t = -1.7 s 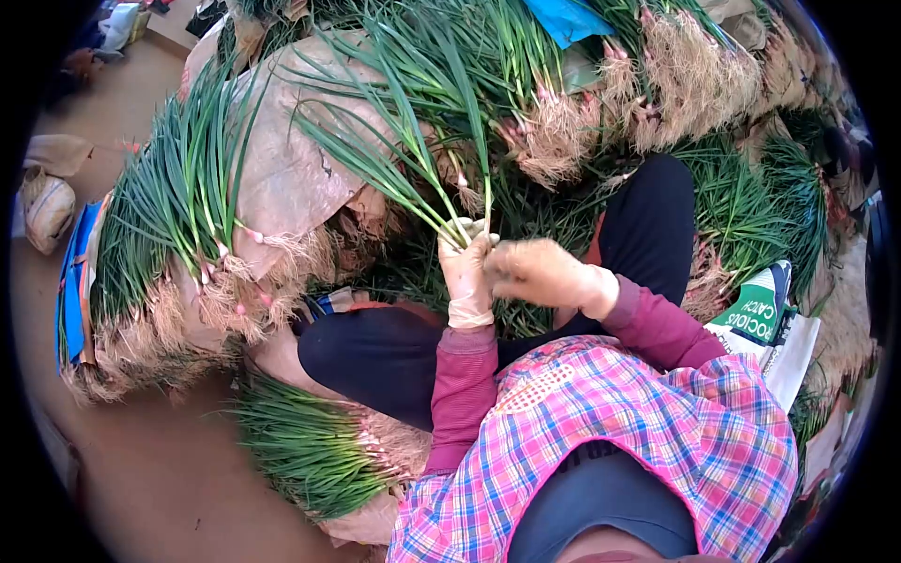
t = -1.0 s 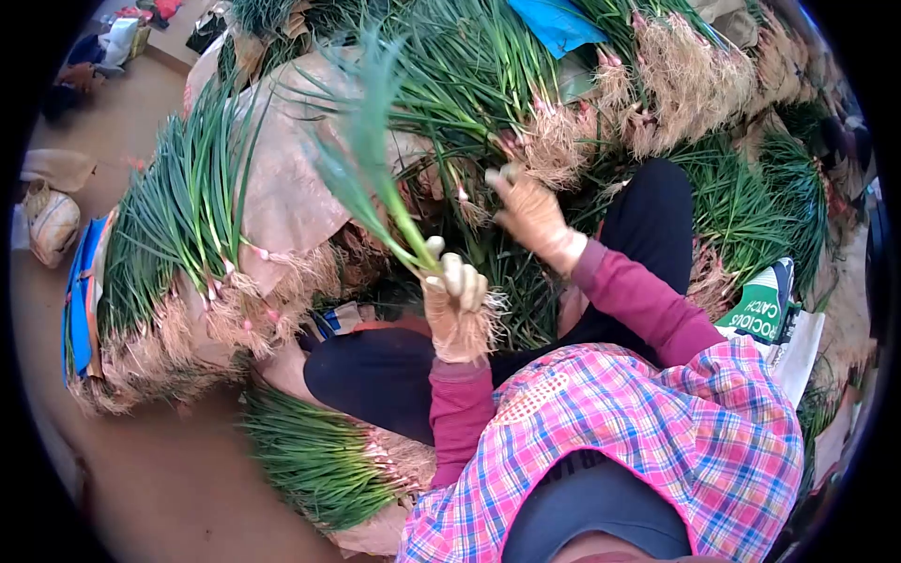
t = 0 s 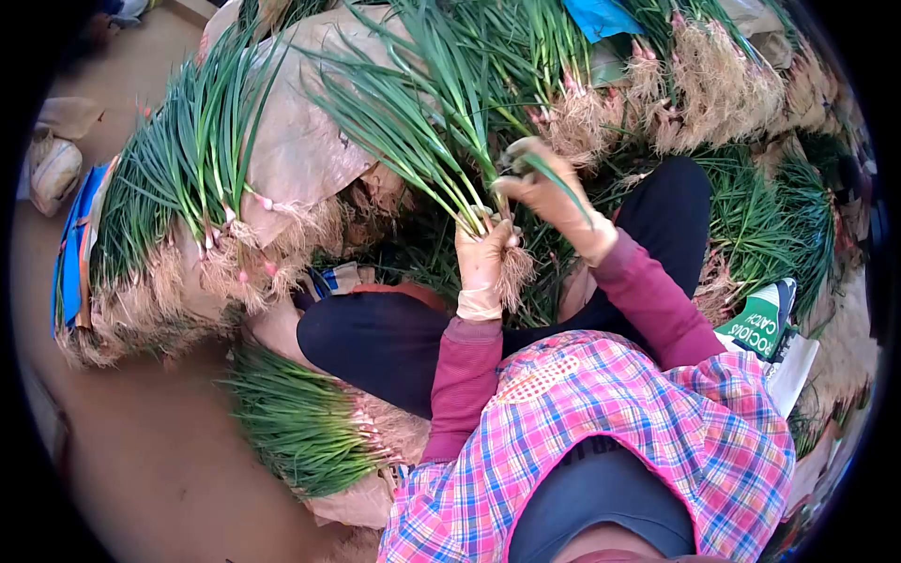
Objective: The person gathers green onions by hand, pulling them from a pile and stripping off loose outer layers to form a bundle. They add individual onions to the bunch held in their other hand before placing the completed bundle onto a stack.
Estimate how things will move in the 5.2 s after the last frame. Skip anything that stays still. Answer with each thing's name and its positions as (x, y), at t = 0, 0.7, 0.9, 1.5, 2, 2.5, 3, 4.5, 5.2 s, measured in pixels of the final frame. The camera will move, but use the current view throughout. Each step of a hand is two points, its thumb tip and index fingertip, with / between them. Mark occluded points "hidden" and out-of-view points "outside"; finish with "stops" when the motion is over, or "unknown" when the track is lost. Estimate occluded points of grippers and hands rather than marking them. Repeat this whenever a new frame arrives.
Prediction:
bunch of green onions: (422, 166) (450, 165) (446, 167) (438, 170) (423, 175) (422, 176) (413, 178) (388, 183) (438, 165)
single green onion: hidden hidden hidden (487, 91) (478, 108) (474, 140) (472, 129) hidden hidden
single green onion: hidden hidden hidden hidden hidden hidden hidden (546, 48) (512, 109)
left hand: (509, 216)/(493, 209) (515, 223)/(511, 206) (509, 243)/(512, 208) (522, 253)/(533, 221) (516, 211)/(509, 197) (508, 225)/(503, 215) (498, 231)/(491, 215) (469, 225)/(452, 202) (524, 219)/(518, 200)
right hand: (505, 173)/(511, 153) (503, 167)/(490, 181) (530, 141)/(524, 146) (528, 147)/(542, 141) (523, 187)/(525, 184) (505, 191)/(497, 191) (482, 166)/(457, 181) (557, 81)/(566, 78) (513, 158)/(501, 164)

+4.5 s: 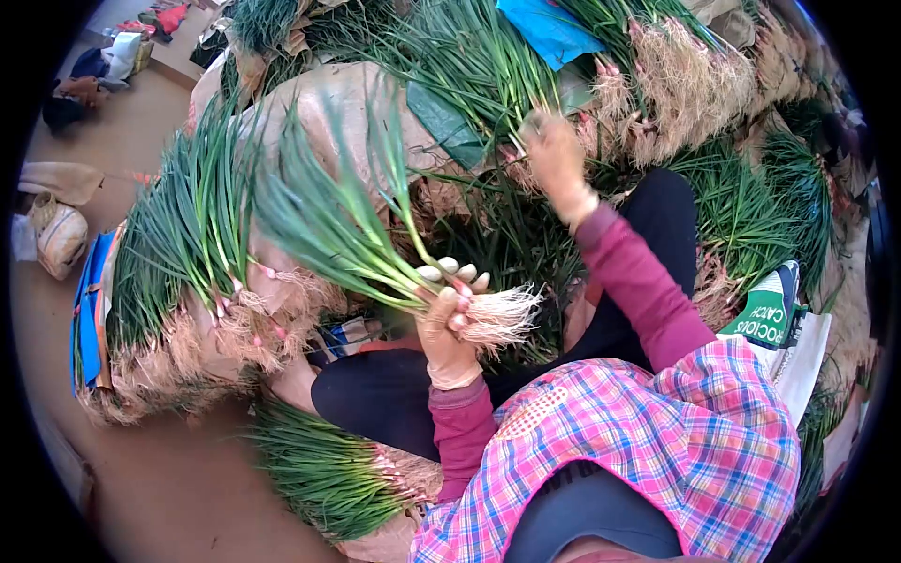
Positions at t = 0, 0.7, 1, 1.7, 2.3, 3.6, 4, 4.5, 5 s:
bunch of green onions: (373, 253) (420, 227) (398, 248) (401, 238) (421, 233) (414, 230) (427, 232) (381, 260) (425, 236)
single green onion: (507, 91) (483, 160) (440, 180) hidden hidden hidden hidden hidden hidden
single green onion: hidden hidden hidden (528, 87) (501, 167) hidden hidden hidden hidden
single green onion: hidden hidden hidden hidden hidden (501, 149) (509, 171) (398, 176) hidden
single green onion: hidden hidden hidden hidden hidden hidden hidden (542, 90) (497, 176)
left hand: (452, 283)/(434, 263) (507, 266)/(500, 248) (469, 300)/(456, 271) (473, 287)/(464, 239) (503, 269)/(500, 256) (505, 263)/(505, 250) (514, 272)/(512, 261) (466, 290)/(452, 248) (517, 275)/(516, 258)
right hand: (522, 122)/(532, 118) (489, 208)/(480, 215) (489, 246)/(483, 253) (529, 130)/(540, 122) (512, 214)/(509, 214) (502, 218)/(504, 222) (514, 215)/(505, 215) (552, 113)/(559, 120) (506, 209)/(505, 205)

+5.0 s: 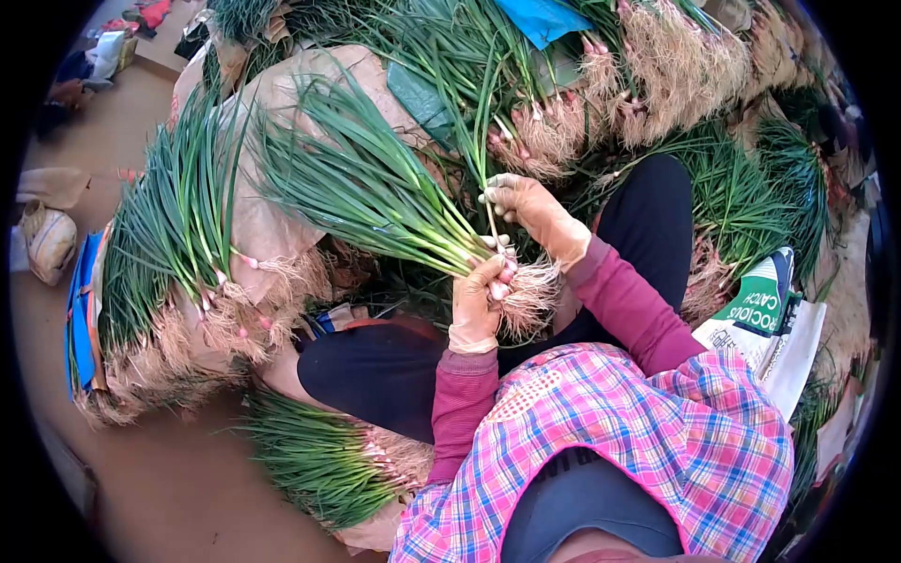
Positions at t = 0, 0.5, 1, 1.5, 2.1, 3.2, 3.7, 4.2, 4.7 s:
bunch of green onions: (405, 218) (377, 224) (375, 218) (396, 218) (382, 225) (397, 217) (400, 219) (389, 221) (362, 226)
single green onion: hidden hidden (533, 68) (465, 147) hidden hidden hidden hidden hidden
single green onion: hidden hidden hidden hidden (535, 73) (599, 115) (468, 153) (454, 162) hidden
left hand: (500, 257)/(500, 239) (467, 268)/(461, 243) (471, 258)/(465, 236) (493, 257)/(494, 245) (463, 268)/(460, 234) (476, 261)/(474, 230) (495, 267)/(501, 261) (472, 279)/(476, 254) (447, 289)/(444, 248)
right hand: (489, 189)/(487, 185) (496, 273)/(496, 266) (543, 124)/(548, 123) (489, 195)/(486, 199) (540, 112)/(548, 115) (713, 185)/(714, 172) (486, 219)/(479, 219) (480, 233)/(469, 253) (544, 120)/(554, 121)

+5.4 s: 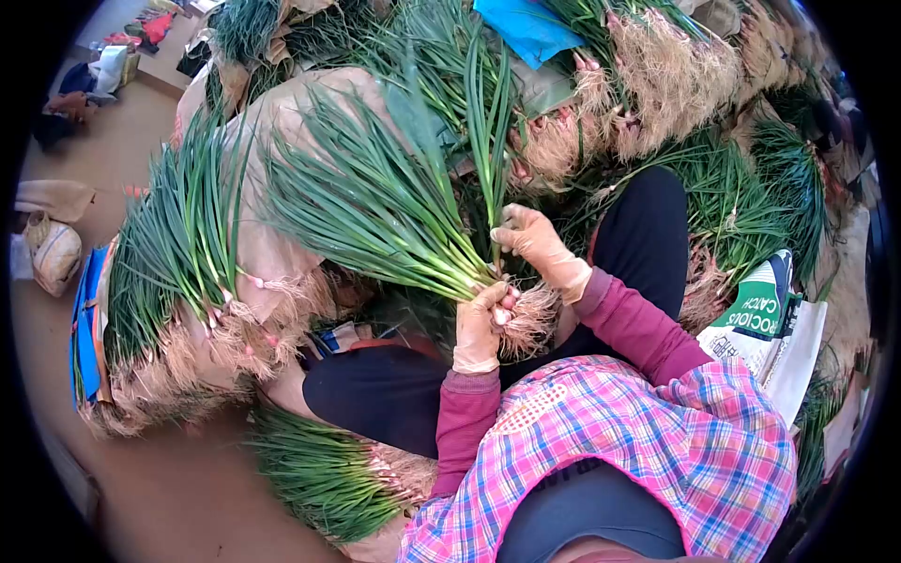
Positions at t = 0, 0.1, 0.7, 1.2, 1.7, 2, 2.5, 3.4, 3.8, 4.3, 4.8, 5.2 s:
bunch of green onions: (405, 236) (404, 235) (408, 244) (393, 239) (405, 237) (408, 234) (381, 248) (384, 238) (387, 238) (383, 231) (339, 250) (356, 237)
single green onion: (489, 169) (479, 178) (487, 179) (482, 176) (480, 187) (483, 180) hidden hidden hidden hidden hidden hidden
left hand: (501, 282)/(504, 276) (500, 283)/(503, 280) (500, 282)/(503, 272) (489, 290)/(492, 268) (494, 287)/(500, 274) (497, 286)/(503, 273) (463, 308)/(458, 265) (476, 281)/(477, 271) (477, 285)/(478, 276) (481, 285)/(473, 267) (431, 292)/(419, 255) (449, 285)/(444, 248)
right hand: (491, 228)/(493, 222) (489, 240)/(491, 236) (515, 210)/(506, 212) (503, 283)/(496, 276) (498, 158)/(492, 165) (508, 221)/(500, 206) (519, 110)/(533, 95) (425, 208)/(418, 201) (374, 173)/(382, 169) (340, 81)/(339, 85) (506, 193)/(502, 178) (527, 104)/(534, 90)

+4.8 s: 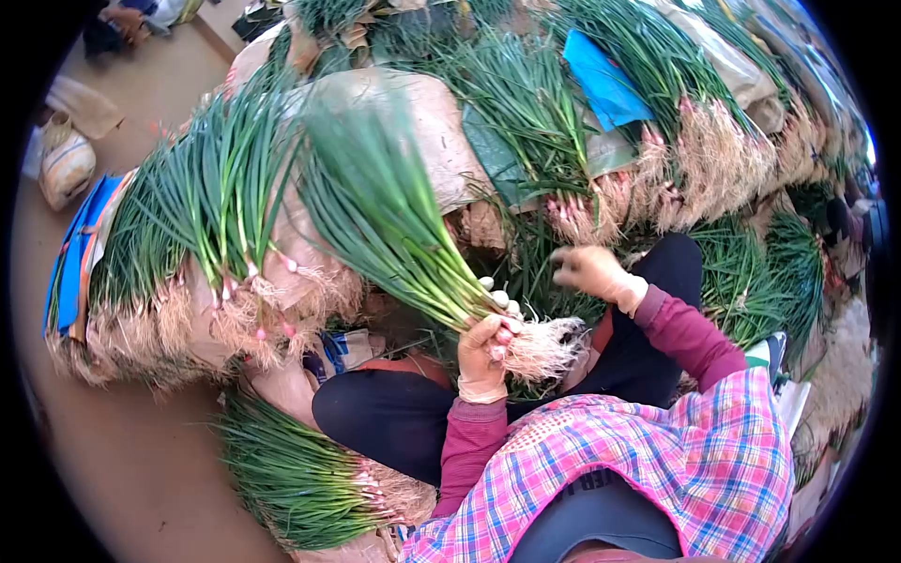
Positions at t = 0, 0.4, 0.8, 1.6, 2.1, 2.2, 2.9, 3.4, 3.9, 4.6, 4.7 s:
bunch of green onions: (408, 253) (430, 245) (437, 249) (444, 265) (457, 268) (453, 270) (459, 266) (451, 266) (444, 258) (450, 268) (448, 269)
single green onion: hidden (584, 123) (616, 87) (528, 217) (525, 221) (530, 221) (535, 233) (515, 201) hidden hidden hidden
single green onion: hidden hidden hidden hidden hidden hidden hidden hidden (557, 123) (542, 219) (541, 221)
left hand: (498, 317)/(489, 278) (515, 313)/(511, 277) (514, 321)/(514, 289) (518, 326)/(521, 303) (534, 324)/(536, 309) (533, 325)/(535, 311) (533, 329)/(534, 309) (528, 328)/(530, 305) (524, 329)/(523, 302) (528, 327)/(534, 315) (528, 328)/(532, 314)
right hand: (561, 238)/(559, 223) (601, 161)/(607, 150) (648, 124)/(635, 130) (530, 258)/(515, 260) (524, 244)/(523, 245) (526, 245)/(525, 246) (540, 269)/(527, 279) (528, 293)/(528, 282) (587, 164)/(583, 155) (544, 283)/(537, 282) (544, 270)/(539, 268)

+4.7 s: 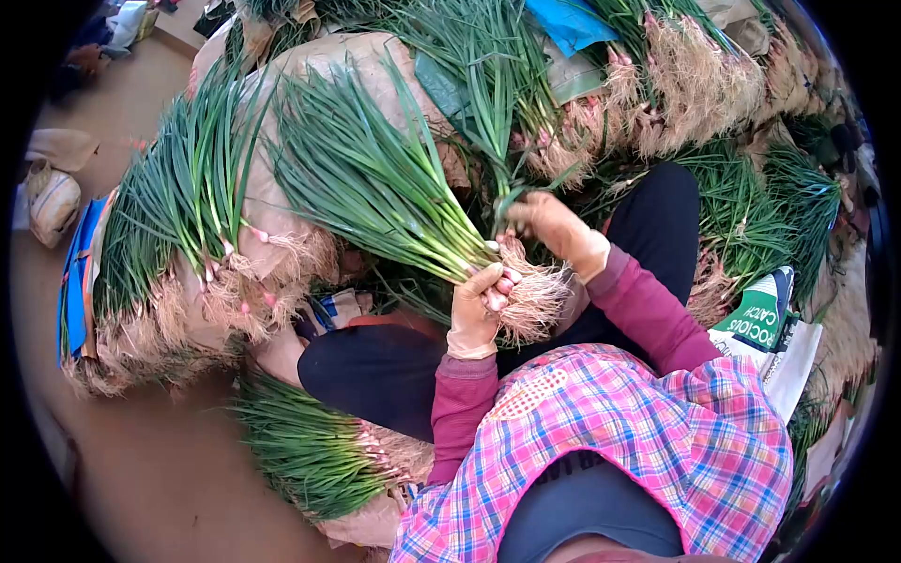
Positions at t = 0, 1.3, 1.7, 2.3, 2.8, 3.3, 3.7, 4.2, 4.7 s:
bunch of green onions: (404, 214) (413, 217) (418, 211) (378, 218) (409, 211) (405, 211) (406, 211) (409, 210) (414, 210)
single green onion: (497, 152) (486, 169) (491, 162) (414, 167) hidden hidden hidden hidden hidden
single green onion: hidden hidden hidden (511, 93) (486, 151) (492, 151) (475, 148) (474, 156) (486, 154)
left hand: (495, 266)/(500, 251) (506, 265)/(507, 253) (505, 263)/(506, 244) (451, 283)/(447, 228) (498, 263)/(501, 247) (498, 267)/(496, 240) (494, 272)/(499, 244) (498, 268)/(502, 246) (501, 269)/(505, 246)
right hand: (508, 204)/(503, 202) (507, 207)/(520, 195) (501, 184)/(497, 184) (534, 131)/(536, 132) (492, 202)/(492, 206) (514, 172)/(506, 178) (478, 180)/(469, 180) (486, 168)/(497, 164) (508, 153)/(506, 156)

